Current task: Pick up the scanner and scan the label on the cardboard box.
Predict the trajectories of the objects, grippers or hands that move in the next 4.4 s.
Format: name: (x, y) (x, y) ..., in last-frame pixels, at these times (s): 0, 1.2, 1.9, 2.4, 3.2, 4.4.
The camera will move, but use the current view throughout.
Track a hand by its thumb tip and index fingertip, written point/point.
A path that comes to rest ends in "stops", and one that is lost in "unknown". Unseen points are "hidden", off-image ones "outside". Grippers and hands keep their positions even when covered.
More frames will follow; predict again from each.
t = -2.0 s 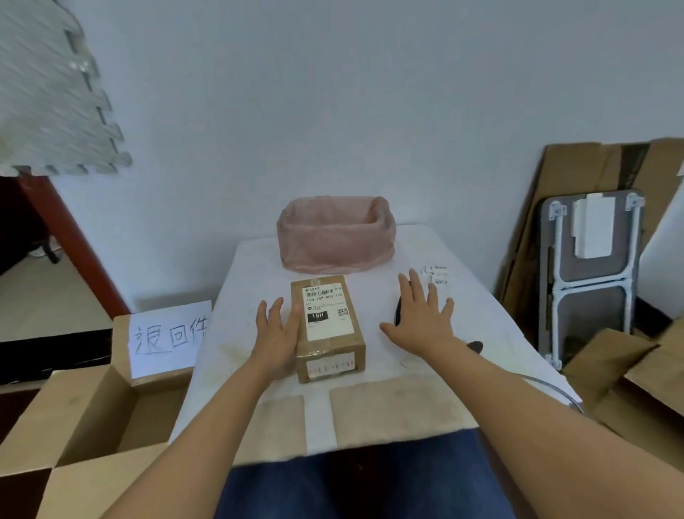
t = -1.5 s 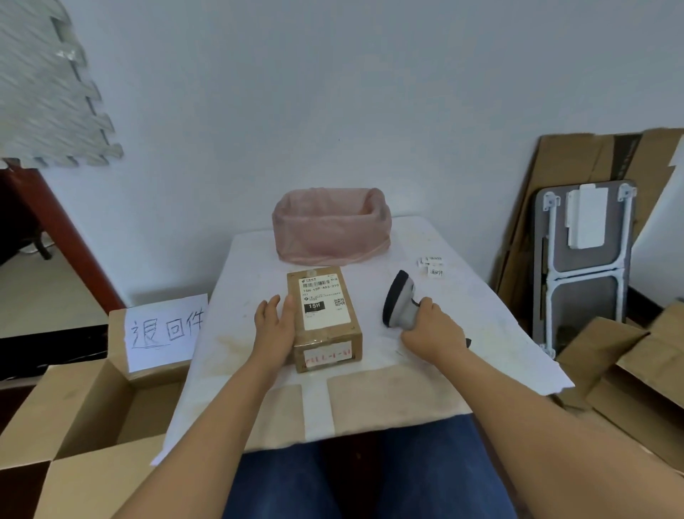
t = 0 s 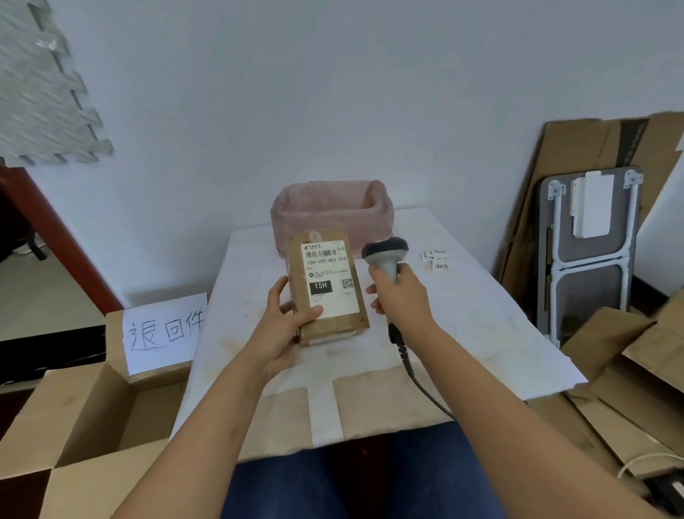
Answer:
small cardboard box with shipping label: (326, 285) (331, 265) (326, 265) (326, 264) (336, 268) (332, 287)
gray and black barcode scanner: (387, 268) (375, 296) (372, 296) (369, 296) (409, 264) (400, 297)
left hand: (321, 312)/(293, 278) (335, 303)/(304, 262) (337, 298)/(304, 261) (335, 298)/(305, 261) (334, 301)/(306, 262) (329, 301)/(302, 280)
right hand: (374, 266)/(378, 273) (349, 309)/(359, 301) (347, 306)/(359, 309) (345, 307)/(354, 305) (392, 281)/(408, 272) (387, 285)/(404, 257)

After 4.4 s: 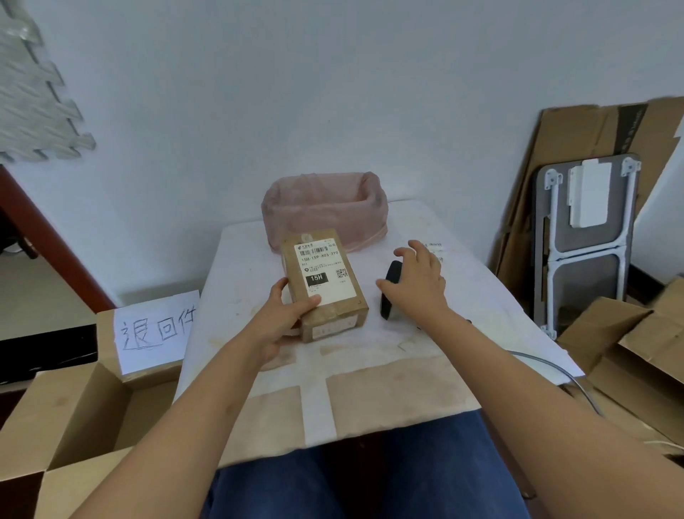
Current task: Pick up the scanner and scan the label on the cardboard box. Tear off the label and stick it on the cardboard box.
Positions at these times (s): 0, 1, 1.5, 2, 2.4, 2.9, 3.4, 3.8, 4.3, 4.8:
small cardboard box with shipping label: (324, 284) (327, 317) stops
gray and black barcode scanner: (392, 293) (416, 303) stops
small white handwritten sticker: (436, 258) (436, 258) (436, 258) (438, 252) (373, 235) (316, 261) (318, 268) (322, 266) stops
left hand: (321, 298)/(293, 276) (320, 271)/(312, 245) (357, 247)/(356, 234) (367, 243)/(367, 231) (355, 231)/(356, 228) (312, 263)/(314, 255) (312, 266)/(316, 255) (309, 264)/(310, 256) (323, 279)/(321, 274) (323, 272)/(325, 271)
right hand: (379, 280)/(397, 251) (435, 263)/(429, 257) (453, 268)/(434, 256) (453, 253)/(443, 247) (383, 236)/(385, 223) (344, 261)/(335, 260) (331, 268)/(324, 270) (334, 271)/(329, 275) (329, 272)/(321, 276) (332, 270)/(323, 274)

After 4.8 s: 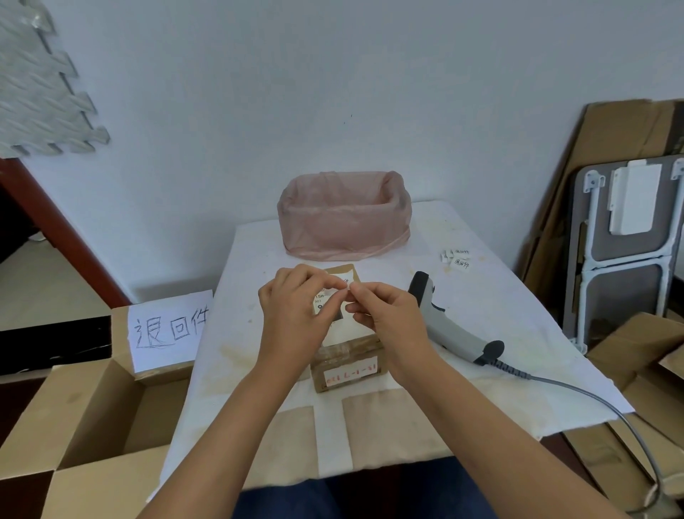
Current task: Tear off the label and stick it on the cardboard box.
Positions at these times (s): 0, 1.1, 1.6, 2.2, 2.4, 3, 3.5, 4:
small white handwritten sticker: (344, 284) (343, 282) (345, 281) (347, 282) (348, 284) (342, 277) (305, 250) (290, 224)
white sticker backing paper: hidden hidden hidden hidden hidden (358, 288) (360, 236) (356, 196)
left hand: (343, 286)/(345, 285) (345, 288)/(349, 292) (347, 288)/(348, 290) (351, 289)/(354, 291) (348, 288)/(347, 290) (333, 277)/(337, 282) (298, 252)/(297, 259) (286, 225)/(288, 226)
right hand: (354, 284)/(343, 288) (352, 288)/(344, 291) (353, 290)/(345, 293) (357, 290)/(351, 295) (358, 292)/(351, 297) (375, 291)/(377, 293) (377, 237)/(371, 231) (364, 196)/(358, 192)

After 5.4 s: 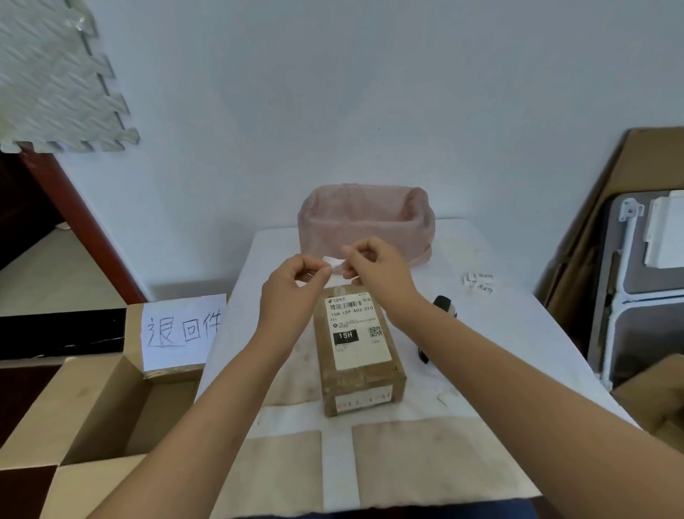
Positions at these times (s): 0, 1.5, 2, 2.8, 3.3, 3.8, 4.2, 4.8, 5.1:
small white handwritten sticker: (333, 264) (361, 311) (359, 315) (355, 318) stops
left hand: (329, 267)/(331, 270) (350, 309)/(351, 300) (345, 307)/(343, 299) (343, 308)/(346, 302) (345, 308)/(347, 302) (344, 308)/(344, 296) (346, 313)/(347, 300) (359, 316)/(357, 308) (355, 318)/(348, 311)
right hand: (343, 249)/(347, 258) (374, 309)/(375, 291) (366, 313)/(362, 290) (367, 312)/(368, 291) (367, 317)/(368, 299) (368, 315)/(360, 312) (368, 316)/(360, 307) stops

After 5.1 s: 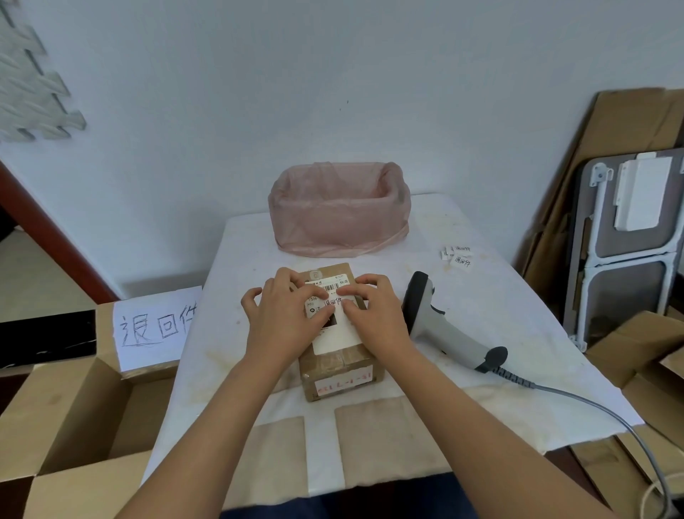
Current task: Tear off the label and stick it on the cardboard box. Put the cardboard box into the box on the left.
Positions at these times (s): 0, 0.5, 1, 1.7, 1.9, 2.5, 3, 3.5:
small cardboard box with shipping label: (337, 335) (337, 335) (337, 335) (332, 331) (331, 329) (323, 328) (154, 313) (127, 400)
small white handwritten sticker: (333, 302) (332, 302) (328, 302) (329, 303) (329, 302) (328, 309) (164, 293) (129, 377)
left hand: (332, 300)/(325, 293) (322, 304)/(318, 302) (319, 310)/(317, 308) (321, 310)/(288, 295) (317, 311)/(305, 298) (305, 327)/(278, 286) (133, 312)/(109, 293) (108, 394)/(114, 395)
right hand: (345, 296)/(340, 287) (346, 297)/(339, 287) (329, 303)/(339, 291) (359, 293)/(359, 288) (339, 299)/(356, 288) (361, 305)/(363, 293) (274, 307)/(264, 285) (164, 336)/(150, 329)

